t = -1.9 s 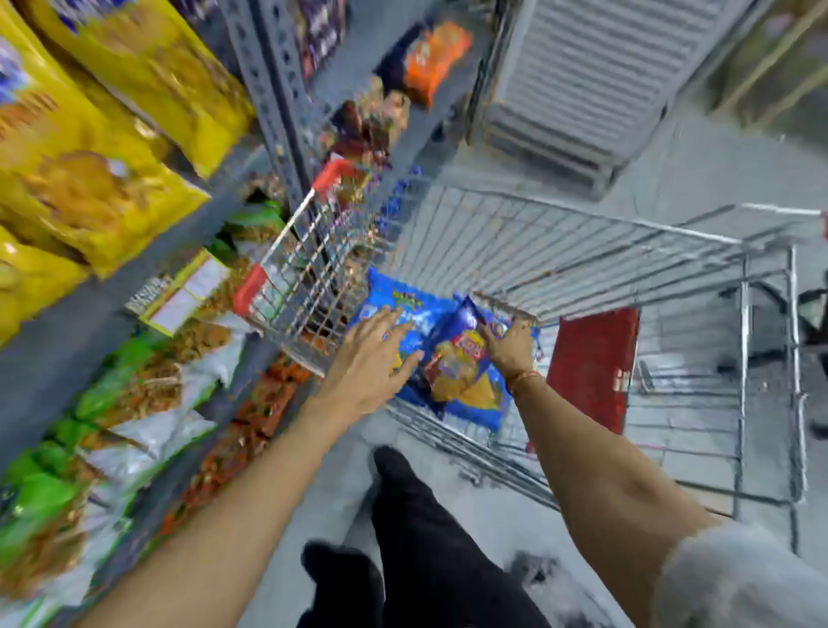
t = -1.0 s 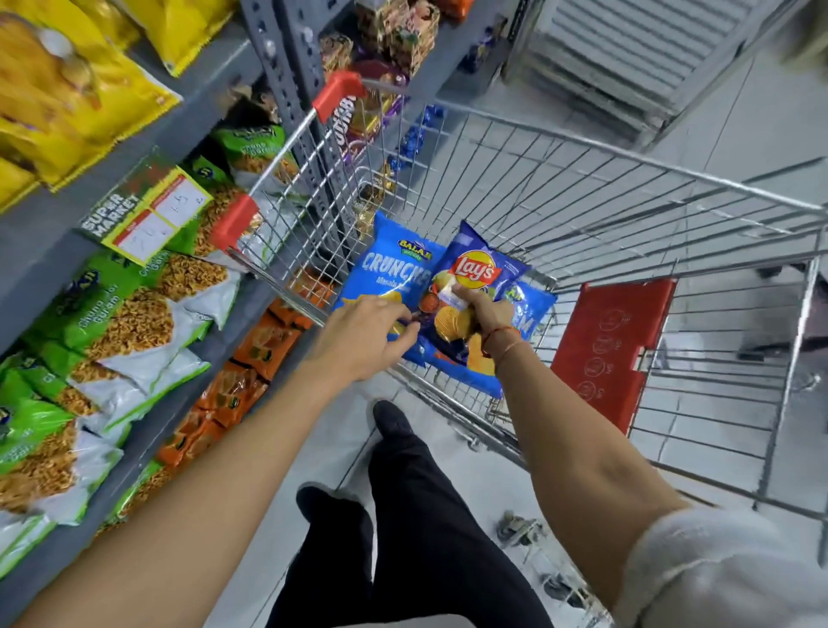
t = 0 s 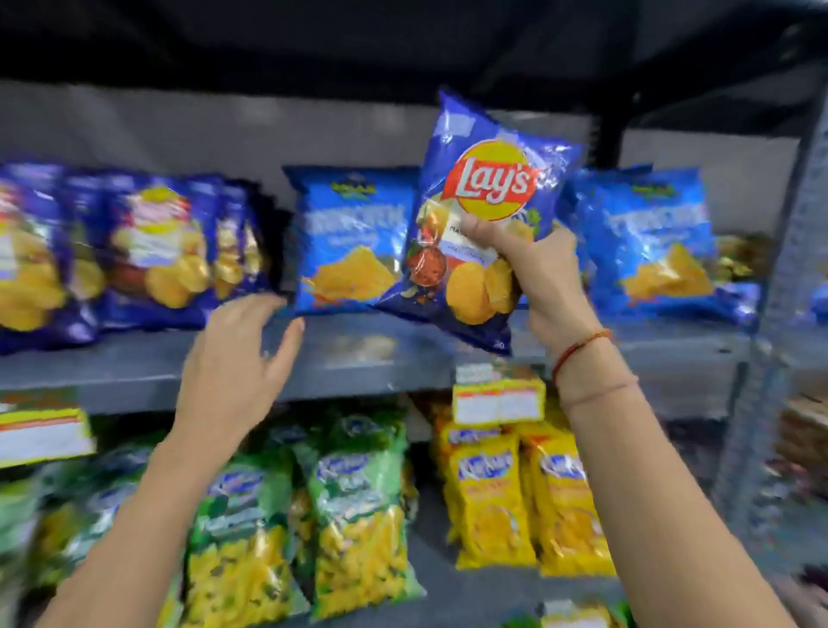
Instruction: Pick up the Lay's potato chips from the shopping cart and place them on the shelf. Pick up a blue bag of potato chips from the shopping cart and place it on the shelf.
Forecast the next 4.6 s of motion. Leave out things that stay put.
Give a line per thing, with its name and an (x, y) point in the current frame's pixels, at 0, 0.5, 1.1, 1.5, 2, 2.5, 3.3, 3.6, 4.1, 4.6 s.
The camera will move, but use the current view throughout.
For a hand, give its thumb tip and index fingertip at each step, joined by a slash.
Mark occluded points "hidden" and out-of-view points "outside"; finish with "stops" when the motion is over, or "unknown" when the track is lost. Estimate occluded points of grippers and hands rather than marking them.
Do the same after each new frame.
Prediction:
dark blue Lay's chip bag: (476, 223) (197, 218) (144, 250) (159, 251) hidden hidden hidden hidden hidden hidden
blue Balaji Crunchem chip bag: outside outside outside outside outside outside outside outside outside (578, 216)
left hand: (300, 325)/(283, 308) (227, 355)/(209, 364) (215, 354)/(207, 362) (389, 330)/(384, 321) (717, 599)/(706, 580) outside outside outside (787, 414)/(758, 391) (535, 225)/(529, 216)
right hand: (459, 229)/(475, 219) (179, 226)/(223, 208) (178, 238)/(234, 225) (467, 269)/(481, 267) outside outside outside outside outside (598, 177)/(620, 184)

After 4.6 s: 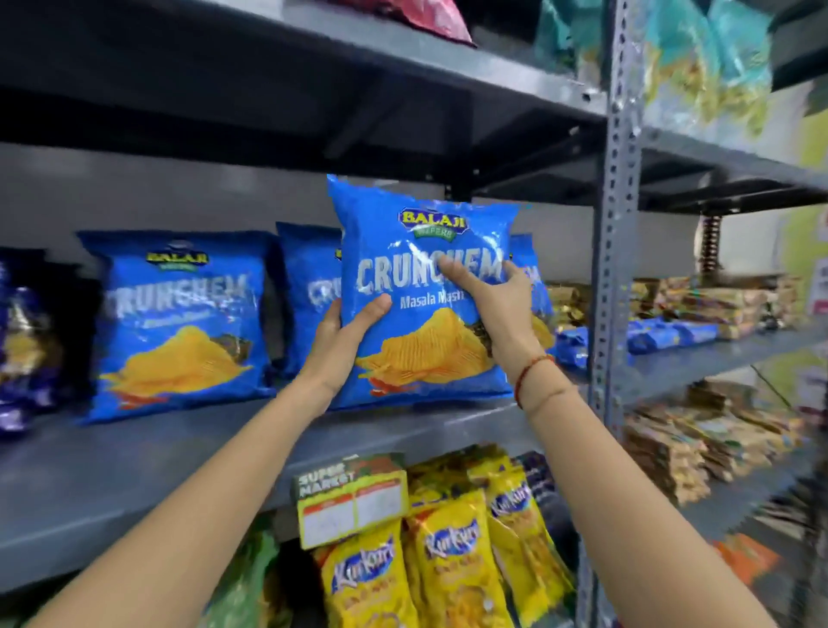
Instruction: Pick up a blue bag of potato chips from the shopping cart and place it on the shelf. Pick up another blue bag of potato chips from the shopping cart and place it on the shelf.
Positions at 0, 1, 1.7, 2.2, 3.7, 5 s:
blue Balaji Crunchem chip bag: (422, 297) (373, 317) stops
blue Balaji Crunchem chip bag: outside outside outside outside (632, 455) (179, 337)
left hand: (385, 304)/(380, 292) (447, 375)/(435, 348) outside outside (587, 479)/(556, 449) (131, 365)/(74, 343)
right hand: (436, 257)/(464, 258) (516, 364)/(533, 357) outside outside (657, 469)/(672, 454) (202, 302)/(287, 281)

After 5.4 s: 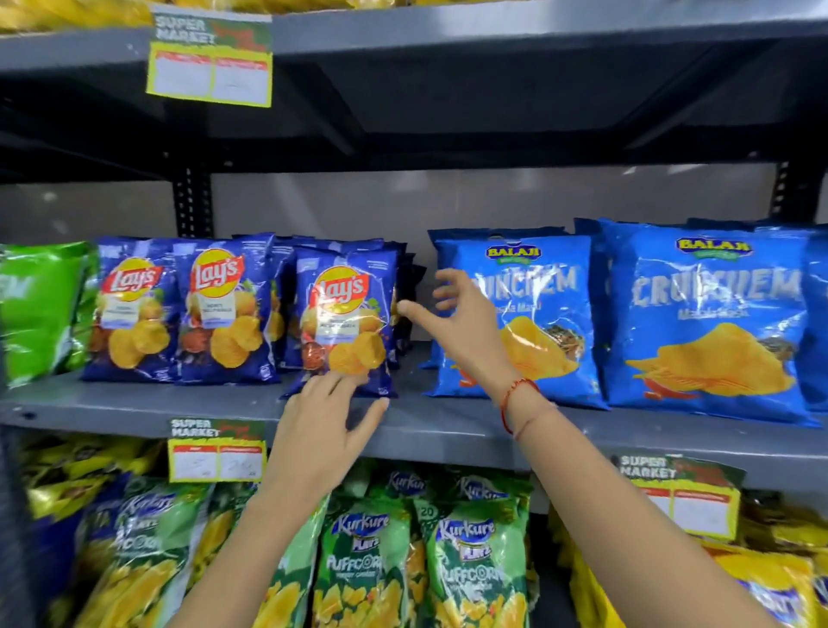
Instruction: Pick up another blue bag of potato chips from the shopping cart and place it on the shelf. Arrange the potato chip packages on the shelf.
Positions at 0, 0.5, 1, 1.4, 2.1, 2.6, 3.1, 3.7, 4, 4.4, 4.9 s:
dark blue Lay's chip bag: (342, 319) (335, 324) (326, 303) (319, 315) (308, 320) stops
blue Balaji Crunchem chip bag: (705, 322) (705, 322) (705, 322) (705, 322) (705, 322) (705, 322) (705, 322) (705, 322) (697, 321) (696, 314) (692, 312)
blue Balaji Crunchem chip bag: (517, 319) (517, 319) (517, 319) (517, 319) (517, 319) (510, 318) (505, 307) (496, 315) stops
left hand: (384, 401)/(366, 386) (341, 424)/(333, 413) (340, 422)/(335, 414) (342, 422)/(334, 415) (397, 350)/(388, 334) (487, 277)/(463, 286) (473, 287)/(441, 282) (687, 286)/(641, 248) (666, 275)/(597, 280) (710, 287)/(623, 276) (685, 294)/(621, 281)
right hand: (401, 305)/(433, 277) (338, 354)/(353, 340) (319, 333)/(347, 324) (316, 345)/(351, 338) (447, 285)/(477, 270) (550, 279)/(560, 289) (550, 285)/(562, 292) (776, 261)/(810, 257) (744, 282)/(763, 293) (726, 297)/(737, 284) (731, 290)/(761, 280)

